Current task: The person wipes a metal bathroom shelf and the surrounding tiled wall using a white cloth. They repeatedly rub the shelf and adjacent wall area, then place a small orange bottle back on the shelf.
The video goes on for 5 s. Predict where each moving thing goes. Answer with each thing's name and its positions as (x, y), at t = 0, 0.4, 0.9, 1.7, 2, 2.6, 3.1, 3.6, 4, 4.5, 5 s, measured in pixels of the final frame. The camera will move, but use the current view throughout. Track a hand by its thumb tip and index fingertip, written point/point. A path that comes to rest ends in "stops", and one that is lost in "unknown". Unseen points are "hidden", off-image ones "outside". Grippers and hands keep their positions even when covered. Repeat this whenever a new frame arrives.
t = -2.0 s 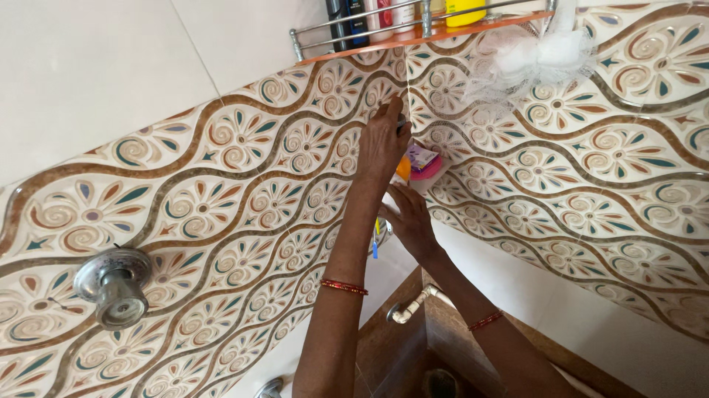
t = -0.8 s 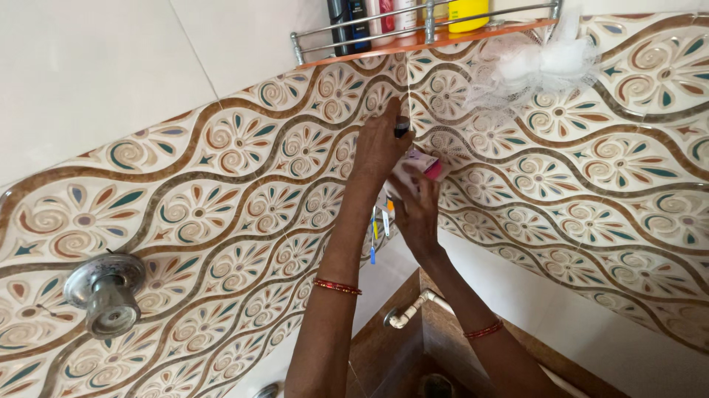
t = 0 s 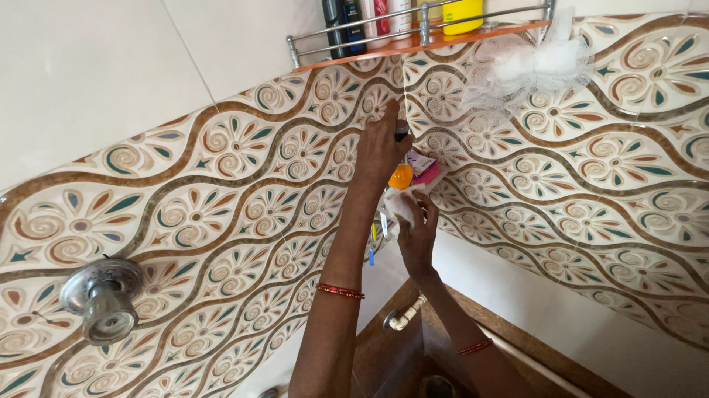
white cloth: (402, 205) (417, 185) (418, 180) (413, 167) (404, 188) (392, 207) (396, 212) (398, 210) (409, 191) (413, 212) (401, 155)
left hand: (409, 137)/(398, 112) (409, 139)/(397, 109) (407, 138)/(398, 116) (408, 133)/(399, 118) (407, 133)/(396, 124) (408, 137)/(397, 126) (406, 138)/(397, 127) (406, 138)/(397, 126) (406, 138)/(397, 126) (412, 168)/(390, 146) (390, 190)/(380, 154)
right hand: (401, 216)/(403, 195) (418, 186)/(423, 171) (420, 181)/(430, 161) (412, 167)/(418, 147) (412, 198)/(406, 180) (400, 220)/(385, 202) (411, 221)/(400, 205) (412, 221)/(403, 202) (412, 202)/(409, 183) (417, 212)/(421, 194) (406, 154)/(407, 135)

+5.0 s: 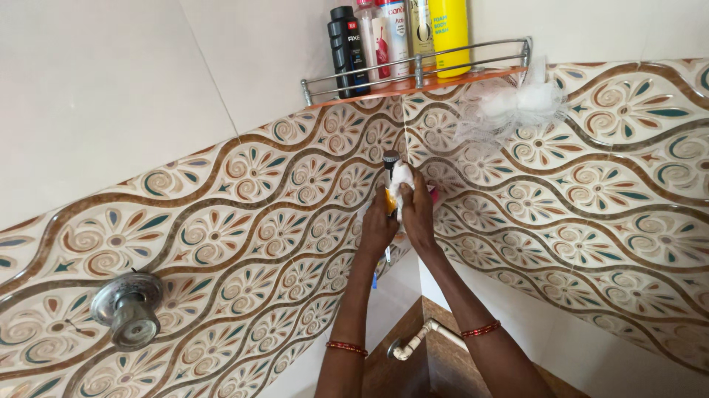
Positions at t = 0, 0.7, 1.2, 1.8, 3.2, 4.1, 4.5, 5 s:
white cloth: (401, 182) (413, 201) (408, 208) (397, 221) (411, 212) (410, 207) (406, 217) (419, 212)
left hand: (392, 215)/(382, 183) (400, 219)/(382, 180) (407, 177)/(384, 181) (394, 182)/(384, 177) (396, 184)/(388, 164) (400, 184)/(388, 169) (401, 183)/(388, 165) (406, 190)/(387, 174)
right hand: (405, 181)/(406, 165) (414, 195)/(413, 187) (411, 210)/(420, 189) (394, 237)/(382, 222) (411, 214)/(414, 202) (419, 212)/(422, 203) (423, 208)/(424, 200) (434, 200)/(422, 197)

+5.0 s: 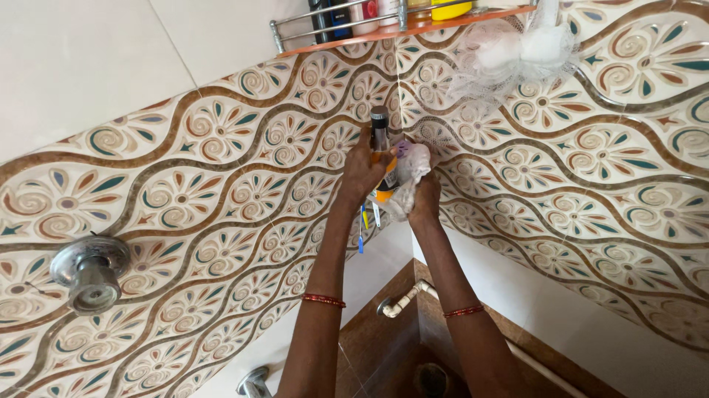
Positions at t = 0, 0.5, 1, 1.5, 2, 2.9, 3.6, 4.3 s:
white cloth: (410, 174) (398, 164) (393, 187) (386, 200) (414, 207) (402, 151) (421, 191) (397, 181)
left hand: (394, 151)/(375, 131) (392, 150)/(378, 130) (388, 138)/(382, 144) (388, 142)/(381, 148) (397, 159)/(378, 153) (386, 164)/(381, 152) (393, 160)/(374, 155) (392, 150)/(368, 143)
right hand: (427, 161)/(415, 158) (408, 164)/(406, 156) (391, 205)/(379, 183) (388, 217)/(372, 197) (419, 204)/(433, 188) (406, 143)/(403, 130) (428, 187)/(446, 178) (399, 189)/(407, 179)

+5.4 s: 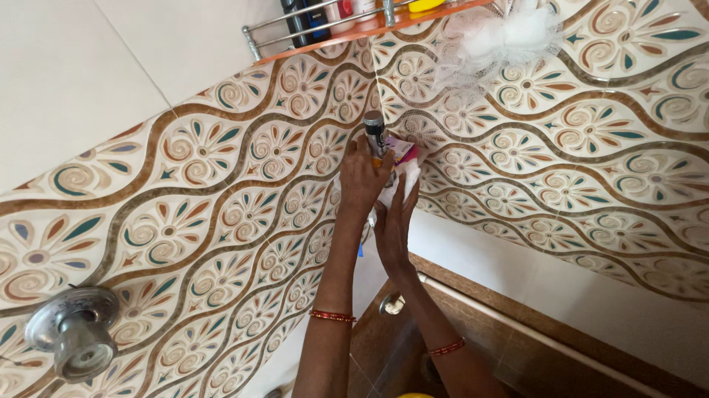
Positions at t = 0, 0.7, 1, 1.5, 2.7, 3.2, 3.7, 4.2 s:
orange bottle with dark cap: (380, 160) (378, 162) (377, 162) (378, 163) (378, 162) (378, 164) (375, 175) (373, 157)
white cloth: (401, 181) (394, 178) (391, 172) (390, 172) (390, 172) (386, 182) (404, 200) (365, 156)
left hand: (391, 154)/(369, 144) (387, 158)/(365, 150) (383, 159)/(367, 154) (381, 163)/(369, 153) (379, 161)/(368, 149) (381, 164)/(370, 146) (389, 180)/(374, 162) (371, 184)/(361, 162)
right hand: (381, 202)/(404, 172) (374, 198)/(397, 167) (372, 194)/(394, 161) (368, 189)/(394, 157) (367, 190)/(394, 157) (363, 194)/(392, 161) (400, 204)/(419, 182) (356, 154)/(374, 120)

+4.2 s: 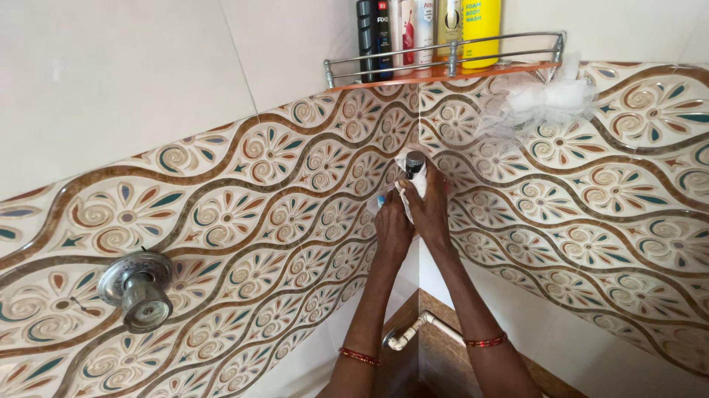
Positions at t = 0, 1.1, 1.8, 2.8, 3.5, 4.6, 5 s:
orange bottle with dark cap: (413, 188) (402, 199) (415, 199) (412, 191) (415, 162) (413, 157) (406, 155)
white cloth: (409, 185) (397, 179) (412, 180) (404, 153) (410, 188) (421, 164) (408, 177)
left hand: (408, 211)/(402, 191) (421, 220)/(406, 202) (426, 219)/(411, 204) (428, 207)/(405, 204) (430, 211)/(387, 197) (409, 150)/(404, 144) (411, 155)/(400, 148)
right hand: (401, 182)/(421, 155) (392, 177)/(397, 154) (409, 182)/(415, 159) (410, 133)/(410, 127) (417, 168)/(436, 153) (400, 177)/(428, 150) (386, 184)/(422, 162)

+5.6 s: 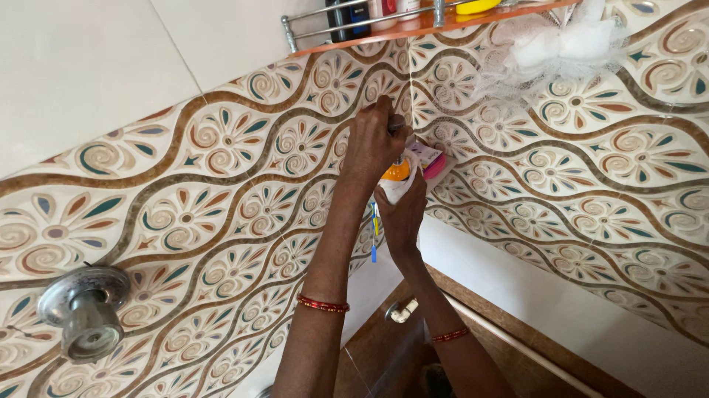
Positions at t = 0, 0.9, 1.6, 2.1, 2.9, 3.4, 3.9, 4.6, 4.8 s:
orange bottle with dark cap: (398, 167) (396, 175) (395, 170) (400, 145) (402, 163) (394, 174) (390, 172) (399, 167) (400, 169)
white cloth: (399, 187) (443, 191) (412, 182) (410, 174) (395, 189) (428, 181) (407, 165) (395, 190) (394, 196)
right hand: (375, 191)/(418, 167) (452, 183)/(443, 174) (401, 203)/(423, 163) (386, 187)/(418, 162) (392, 221)/(384, 196) (429, 194)/(439, 183) (399, 195)/(391, 175) (382, 210)/(384, 188) (389, 211)/(377, 190)

